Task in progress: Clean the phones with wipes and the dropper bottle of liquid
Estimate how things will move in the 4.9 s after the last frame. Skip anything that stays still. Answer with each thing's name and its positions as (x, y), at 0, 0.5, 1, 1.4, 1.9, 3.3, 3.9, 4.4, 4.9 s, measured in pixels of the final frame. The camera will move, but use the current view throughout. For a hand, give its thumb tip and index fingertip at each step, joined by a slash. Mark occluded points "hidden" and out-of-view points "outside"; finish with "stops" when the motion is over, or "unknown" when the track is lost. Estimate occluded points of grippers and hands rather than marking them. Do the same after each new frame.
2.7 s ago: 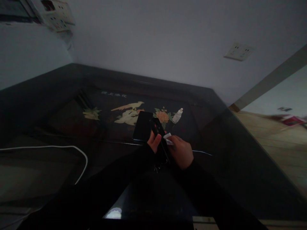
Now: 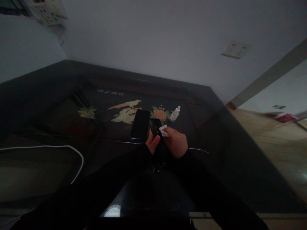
black phone case with round camera ring: (159, 142) (161, 144) (158, 140) (158, 146) (159, 150) (161, 153) (163, 150) (163, 145) (162, 144)
white wipe: (164, 130) (164, 123) (171, 146) (171, 125) (167, 129) (166, 128) (169, 128) (171, 126) (169, 134)
left hand: (158, 135)/(156, 125) (161, 138)/(159, 125) (155, 130)/(158, 125) (154, 127)/(169, 136) (156, 129)/(172, 140) (158, 132)/(174, 146) (158, 131)/(174, 141) (159, 129)/(168, 129) (155, 128)/(167, 128)
right hand: (164, 134)/(162, 132) (163, 128)/(162, 126) (173, 148)/(170, 147) (172, 129)/(169, 128) (169, 130)/(165, 130) (167, 129)/(163, 127) (171, 129)/(167, 127) (168, 126)/(166, 125) (170, 136)/(166, 135)

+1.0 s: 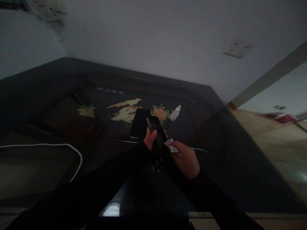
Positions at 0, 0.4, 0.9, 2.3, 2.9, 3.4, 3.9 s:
black phone case with round camera ring: (158, 139) (158, 146) (159, 150) (161, 153) (163, 150) (163, 145) (162, 144)
white wipe: (171, 146) (171, 125) (167, 128) (166, 127) (170, 127) (171, 126) (169, 134)
left hand: (155, 130)/(158, 125) (154, 127)/(169, 136) (155, 128)/(172, 140) (158, 131)/(174, 146) (158, 130)/(174, 141) (159, 128)/(169, 128) (155, 128)/(167, 128)
right hand: (173, 148)/(170, 147) (172, 129)/(169, 128) (169, 130)/(165, 129) (167, 129)/(163, 127) (172, 129)/(167, 126) (168, 126)/(166, 125) (170, 135)/(166, 135)

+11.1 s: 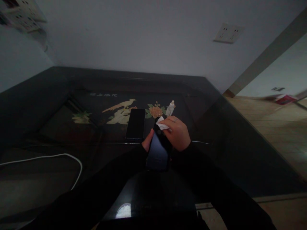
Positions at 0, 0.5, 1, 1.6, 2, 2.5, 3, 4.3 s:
white wipe: (162, 123) (170, 122) (159, 129) (163, 130) (166, 123) (161, 125) (165, 123) (173, 125)
left hand: (152, 129)/(161, 124) (153, 126)/(168, 130) (154, 128)/(165, 126) (153, 127)/(169, 131) (152, 127)/(167, 129) (155, 126)/(162, 125) (155, 128)/(163, 126) (151, 128)/(168, 132)
right hand: (163, 126)/(158, 126) (171, 124)/(165, 124) (161, 129)/(156, 130) (165, 130)/(161, 132) (168, 125)/(163, 124) (162, 126)/(157, 127) (166, 124)/(164, 125) (176, 127)/(168, 129)

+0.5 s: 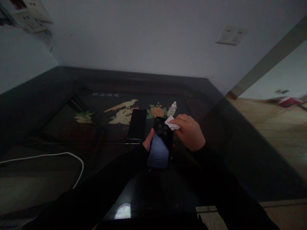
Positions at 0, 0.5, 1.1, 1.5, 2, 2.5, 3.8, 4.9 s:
white wipe: (172, 123) (161, 130) (164, 131) (168, 124) (162, 126) (166, 124) (174, 126) (171, 136)
left hand: (154, 127)/(170, 131) (155, 128)/(166, 127) (154, 128)/(171, 132) (153, 128)/(169, 130) (157, 127)/(163, 126) (157, 129)/(164, 127) (152, 129)/(169, 133) (154, 130)/(173, 139)
right hand: (172, 126)/(167, 126) (162, 130)/(158, 131) (167, 131)/(163, 133) (170, 126)/(165, 125) (164, 128)/(159, 128) (168, 125)/(165, 126) (178, 129)/(170, 130) (176, 135)/(168, 138)

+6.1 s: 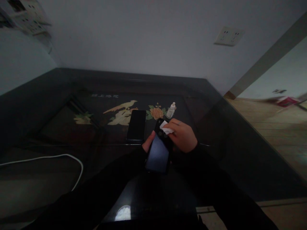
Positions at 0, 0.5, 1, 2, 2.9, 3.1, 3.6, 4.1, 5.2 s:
black phone case with round camera ring: (160, 146) (160, 146) (161, 146) (160, 144) (158, 141) (161, 137) (161, 135) (156, 139) (153, 138)
white wipe: (166, 128) (164, 125) (164, 124) (165, 127) (189, 122) (182, 130) (180, 131) (173, 135) (158, 144)
left hand: (155, 131)/(170, 136) (155, 131)/(169, 134) (154, 132)/(166, 132) (154, 130)/(170, 136) (150, 125)/(165, 127) (152, 127)/(150, 118) (152, 127)/(148, 116) (151, 130)/(161, 130) (141, 123)/(162, 123)
right hand: (167, 131)/(161, 130) (165, 129)/(159, 128) (165, 128)/(161, 126) (165, 131)/(160, 130) (186, 120)/(185, 118) (178, 128)/(178, 128) (176, 130)/(175, 129) (172, 136)/(169, 134) (165, 149)/(157, 148)

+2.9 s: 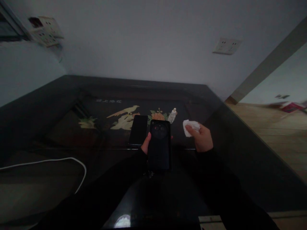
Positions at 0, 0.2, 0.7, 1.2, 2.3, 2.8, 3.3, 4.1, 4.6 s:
black phone case with round camera ring: (159, 146) (162, 142) (163, 140) (158, 144) (154, 144) (156, 144) (156, 144) (157, 144) (154, 144)
white wipe: (190, 128) (183, 136) (181, 137) (174, 141) (160, 149) (159, 152) (148, 155) (149, 149) (149, 167)
left hand: (152, 131)/(166, 132) (154, 132)/(152, 124) (154, 133)/(150, 122) (153, 135)/(162, 135) (143, 128)/(163, 129) (145, 129)/(163, 130) unknown
right hand: (186, 126)/(186, 124) (179, 133)/(179, 133) (177, 136)/(176, 135) (173, 142)/(170, 139) (166, 155)/(159, 154) (164, 157)/(155, 152) (154, 163)/(144, 156) (155, 157)/(144, 150) (156, 176)/(145, 167)

